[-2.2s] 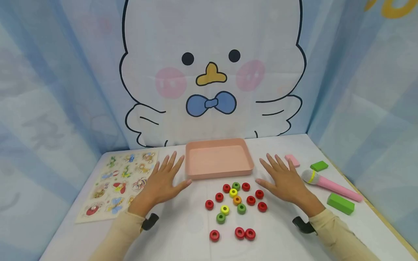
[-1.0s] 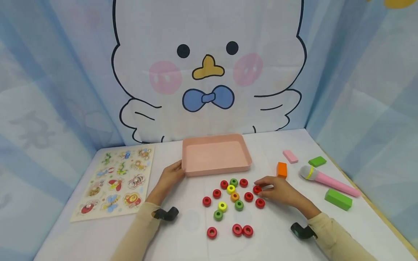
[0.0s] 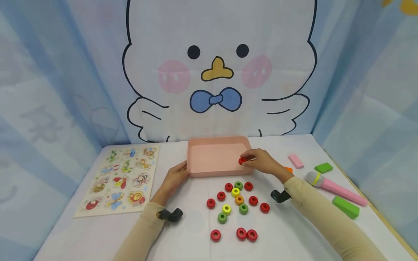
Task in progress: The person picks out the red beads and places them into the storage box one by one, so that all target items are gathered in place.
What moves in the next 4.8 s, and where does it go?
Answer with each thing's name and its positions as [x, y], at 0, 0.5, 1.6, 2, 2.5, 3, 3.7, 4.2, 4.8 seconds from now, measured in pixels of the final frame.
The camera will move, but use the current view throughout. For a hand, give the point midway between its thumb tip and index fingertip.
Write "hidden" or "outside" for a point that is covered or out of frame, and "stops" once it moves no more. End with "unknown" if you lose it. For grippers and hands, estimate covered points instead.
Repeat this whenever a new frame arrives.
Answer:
red bead: [265, 207] [265, 207] [265, 207] [265, 207] [261, 188] [244, 156] [233, 150] stops
right hand: [243, 161] [236, 160] [263, 191] [263, 205] [260, 187] [244, 155] [233, 150] [236, 147] [252, 162]

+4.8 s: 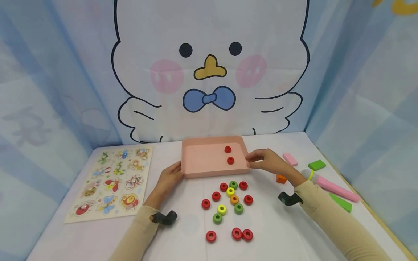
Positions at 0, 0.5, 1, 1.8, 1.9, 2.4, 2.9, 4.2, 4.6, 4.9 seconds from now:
red bead: [244, 186] [244, 186] [243, 185] [230, 155] [226, 154] [219, 153] stops
right hand: [247, 162] [246, 184] [243, 184] [231, 156] [227, 154] [220, 153] [220, 155] [249, 193] [249, 198] [246, 191]

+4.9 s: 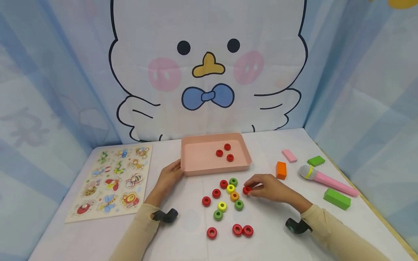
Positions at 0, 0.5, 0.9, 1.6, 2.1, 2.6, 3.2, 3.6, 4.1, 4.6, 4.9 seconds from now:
red bead: [247, 190] [226, 155] [215, 143] stops
red bead: [248, 231] [248, 231] [248, 231] [248, 231] [248, 231] [248, 231] [248, 231] [249, 230] [249, 230] [249, 224] [247, 219]
right hand: [246, 188] [226, 155] [215, 143] [215, 145] [221, 142] [242, 169] [250, 216] [249, 227] [249, 228] [249, 222] [247, 218]

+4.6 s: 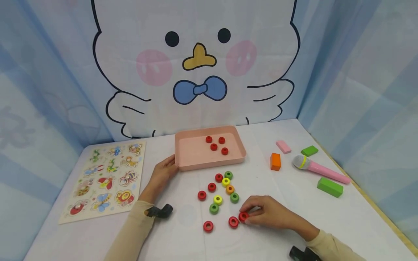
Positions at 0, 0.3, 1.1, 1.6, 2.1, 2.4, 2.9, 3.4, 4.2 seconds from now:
red bead: [244, 217] [242, 212] [238, 191] [231, 170] [218, 154] [213, 151] [211, 153] stops
right hand: [243, 216] [242, 211] [238, 190] [231, 170] [220, 153] [214, 150] [211, 152] [211, 153] [215, 152]

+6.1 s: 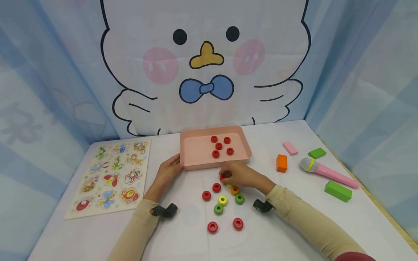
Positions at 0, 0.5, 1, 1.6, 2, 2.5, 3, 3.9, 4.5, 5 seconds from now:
red bead: [223, 177] [222, 177] [217, 171] [210, 154] [207, 148] [202, 142] stops
right hand: [221, 179] [220, 179] [217, 170] [210, 153] [206, 147] [201, 141] [201, 142] [200, 142] [205, 142] [209, 153]

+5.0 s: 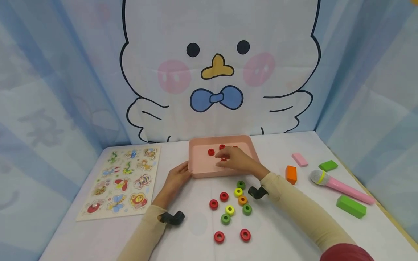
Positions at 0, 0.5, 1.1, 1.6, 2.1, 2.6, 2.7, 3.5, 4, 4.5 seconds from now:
red bead: [224, 196] [224, 196] [224, 196] [224, 196] [222, 192] [218, 170] [217, 167] [212, 159] stops
right hand: [217, 161] [223, 178] [223, 195] [224, 196] [222, 192] [219, 170] [218, 167] [211, 158] stops

